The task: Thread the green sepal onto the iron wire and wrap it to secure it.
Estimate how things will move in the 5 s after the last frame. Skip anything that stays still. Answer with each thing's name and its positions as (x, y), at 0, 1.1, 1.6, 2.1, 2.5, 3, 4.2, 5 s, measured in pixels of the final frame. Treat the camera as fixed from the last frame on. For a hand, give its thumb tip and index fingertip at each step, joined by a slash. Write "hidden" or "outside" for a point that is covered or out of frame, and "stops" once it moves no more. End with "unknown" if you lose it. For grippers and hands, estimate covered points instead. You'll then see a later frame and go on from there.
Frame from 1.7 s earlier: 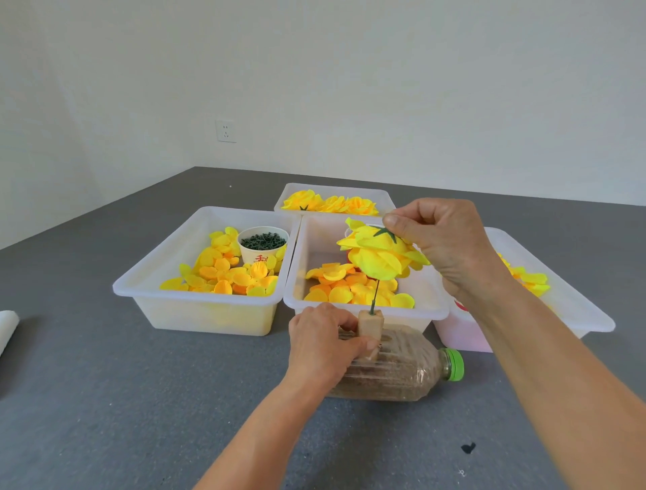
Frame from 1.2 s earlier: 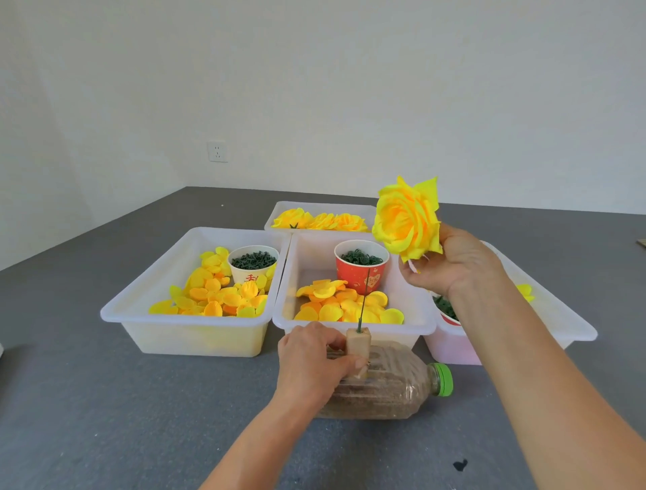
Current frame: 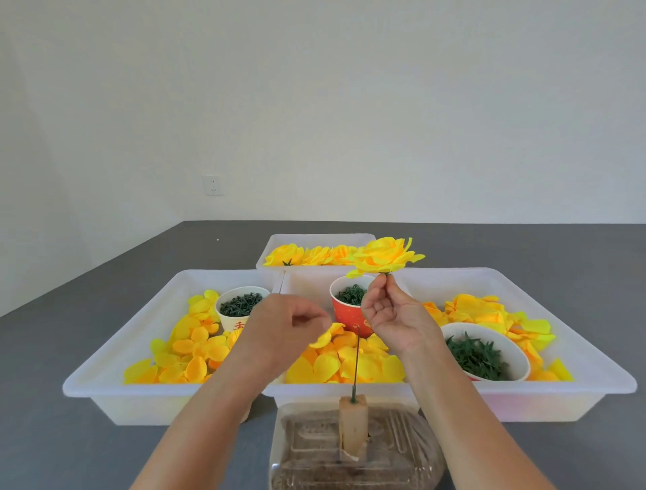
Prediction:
yellow artificial rose: (385, 257) (326, 262) (320, 293) (321, 292) (331, 277) (336, 279) (344, 274) (336, 279)
left hand: (328, 321)/(335, 325) (305, 258)/(309, 258) (306, 270)/(309, 270) (308, 275)/(310, 269) (307, 268)/(309, 279) (303, 266)/(307, 275) (329, 285)/(323, 296) (311, 272)/(313, 281)
right hand: (381, 273)/(375, 273) (328, 282)/(326, 278) (325, 300)/(319, 293) (323, 299)/(319, 293) (333, 289)/(332, 288) (335, 288)/(332, 283) (339, 286)/(341, 283) (339, 288)/(341, 287)

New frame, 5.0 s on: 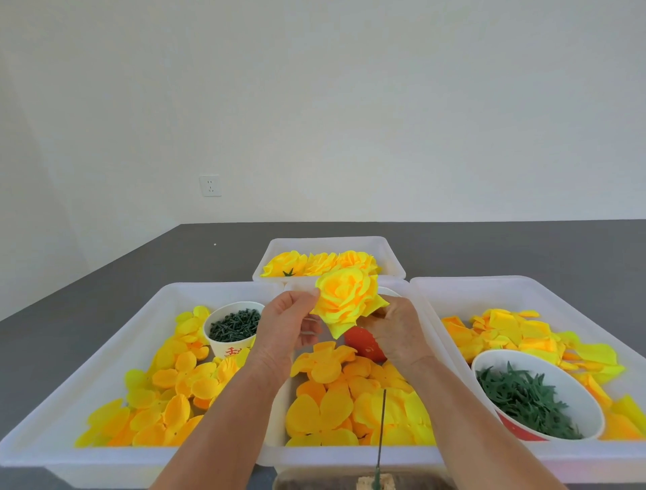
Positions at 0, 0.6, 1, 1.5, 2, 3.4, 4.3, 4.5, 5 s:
yellow artificial rose: (346, 298) (339, 300) (339, 297) (359, 254) (340, 248) (360, 226) (342, 242) (343, 225) (340, 247)
left hand: (316, 291)/(319, 301) (318, 292)/(319, 305) (309, 293)/(313, 303) (312, 298)/(316, 306) (308, 289)/(318, 306) (313, 291)/(324, 312) stops
right hand: (350, 308)/(352, 307) (345, 316)/(338, 312) (344, 312)/(340, 309) (357, 273)/(350, 274) (341, 263)/(335, 265) (355, 245)/(358, 243) (349, 252)/(349, 249) (341, 242)/(344, 238) (349, 254)/(346, 251)

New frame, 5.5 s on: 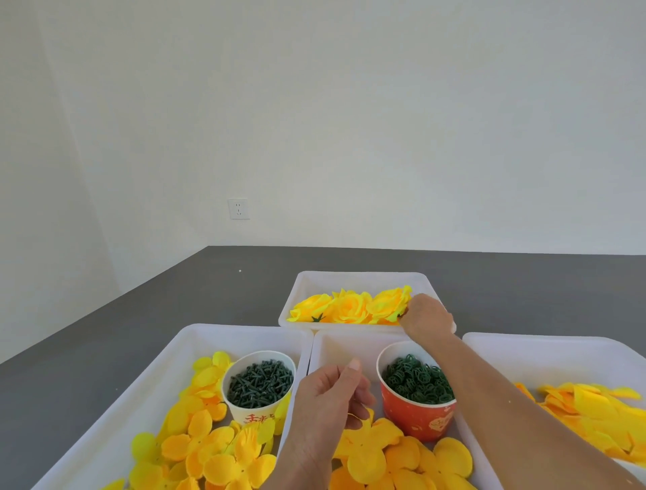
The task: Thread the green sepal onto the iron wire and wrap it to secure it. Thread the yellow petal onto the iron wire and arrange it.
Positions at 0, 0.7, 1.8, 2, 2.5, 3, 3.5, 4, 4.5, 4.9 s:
yellow artificial rose: (391, 304) (381, 292) (349, 307) stops
orange-yellow four-lobed petal: hidden hidden hidden hidden (253, 457) (234, 448) (232, 401) (251, 408) (247, 417) (246, 415)
left hand: (355, 359)/(369, 390) (358, 360)/(368, 391) (205, 389)/(211, 423) (206, 423)/(208, 424) (241, 470)/(226, 456) (215, 433)/(218, 414) (214, 384)/(216, 377) (247, 398)/(246, 377) (262, 405)/(256, 400) (261, 394)/(249, 405)
right hand: (411, 315)/(410, 318) (404, 321)/(388, 312) (384, 421)/(382, 453) (329, 404)/(328, 434) (288, 397)/(283, 419) (272, 405)/(273, 414) (261, 404)/(260, 416) (272, 414)/(265, 426) (275, 422)/(270, 429) (273, 412)/(273, 430)

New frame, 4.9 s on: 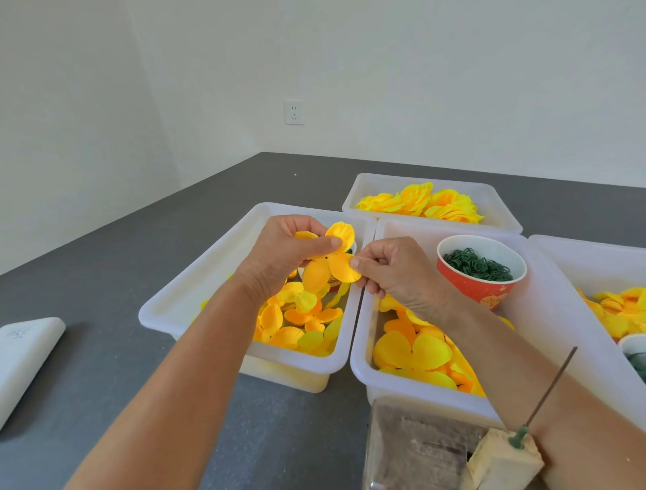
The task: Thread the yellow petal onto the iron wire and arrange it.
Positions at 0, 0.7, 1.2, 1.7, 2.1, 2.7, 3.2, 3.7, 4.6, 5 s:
orange-yellow four-lobed petal: (328, 256) (338, 266) (337, 248) (334, 257) (356, 262) (352, 266) (348, 245) (344, 264) (332, 241) (344, 261)
left hand: (343, 241)/(335, 243) (348, 243)/(349, 252) (333, 225)/(335, 225) (348, 239)/(353, 241) (355, 246)/(357, 251) (352, 249)/(344, 253) (347, 229)/(353, 233) (348, 249)/(351, 234) (331, 220)/(335, 221) (362, 243)/(350, 258)
right hand: (349, 259)/(349, 271) (355, 254)/(351, 249) (345, 261)/(348, 254) (358, 247)/(350, 252) (359, 238)/(366, 256) (358, 245)/(365, 260) (372, 235)/(367, 243) (361, 253)/(363, 256) (343, 256)/(352, 268) (361, 238)/(367, 252)

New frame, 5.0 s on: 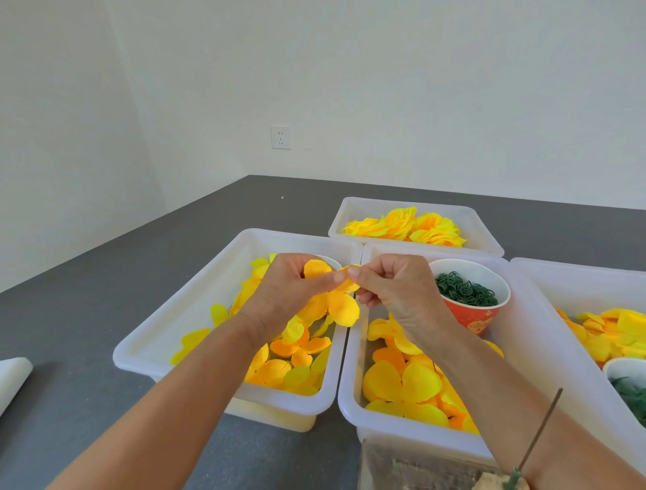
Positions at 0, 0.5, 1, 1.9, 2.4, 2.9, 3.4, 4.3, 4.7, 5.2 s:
orange-yellow four-lobed petal: (330, 291) (329, 296) (333, 288) (344, 294) (341, 297) (340, 297) (341, 300) (313, 273) (329, 272) (302, 279)
left hand: (348, 273)/(336, 288) (338, 279)/(346, 282) (343, 273)/(338, 282) (351, 282)/(348, 278) (353, 281)/(346, 276) (338, 270)/(342, 281) (337, 274)/(339, 281) (288, 256)/(292, 261) (313, 265)/(312, 264) (281, 276)/(279, 271)
right hand: (347, 267)/(353, 281) (350, 279)/(342, 283) (348, 271)/(348, 278) (351, 267)/(357, 276) (347, 263)/(345, 274) (350, 272)/(350, 275) (346, 274)/(346, 280) (342, 273)/(344, 245) (353, 264)/(354, 264) (351, 270)/(357, 266)

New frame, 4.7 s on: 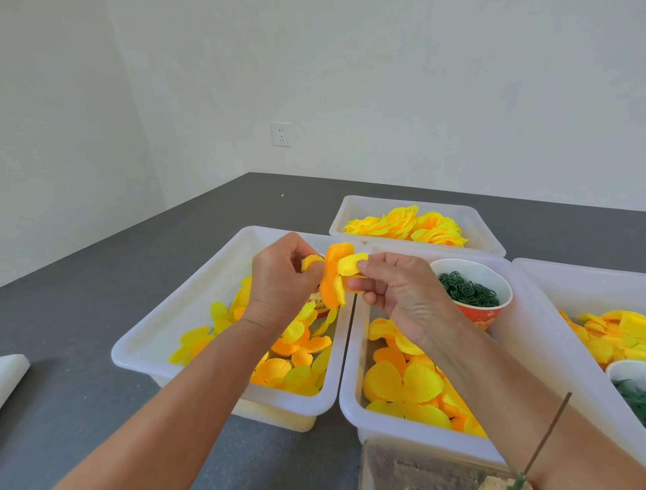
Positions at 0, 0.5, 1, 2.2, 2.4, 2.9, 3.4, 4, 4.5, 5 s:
orange-yellow four-lobed petal: (330, 271) (303, 278) (277, 273) (293, 341) (293, 341) (293, 341) (293, 341) (293, 341) (293, 341) hidden
yellow four-lobed petal: hidden (339, 269) (366, 259) (312, 256) (296, 252) (275, 245) (270, 258) (301, 305) hidden hidden
greenish-yellow four-lobed petal: hidden hidden hidden (347, 270) (347, 270) (328, 278) (323, 287) (326, 278) (312, 292) hidden
left hand: (314, 263)/(313, 263) (282, 275)/(280, 269) (252, 278)/(263, 255) (297, 248)/(301, 255) (275, 241)/(277, 255) (261, 232)/(252, 255) (247, 255)/(249, 268) (283, 243)/(278, 260) (307, 287)/(307, 267) (318, 308)/(308, 302)
right hand: (355, 263)/(357, 263) (353, 269)/(359, 265) (379, 252)/(379, 249) (353, 264)/(374, 271) (352, 267)/(375, 274) (338, 274)/(345, 264) (335, 276)/(328, 266) (340, 280)/(332, 257) (335, 296)/(328, 281) (434, 318)/(431, 303)

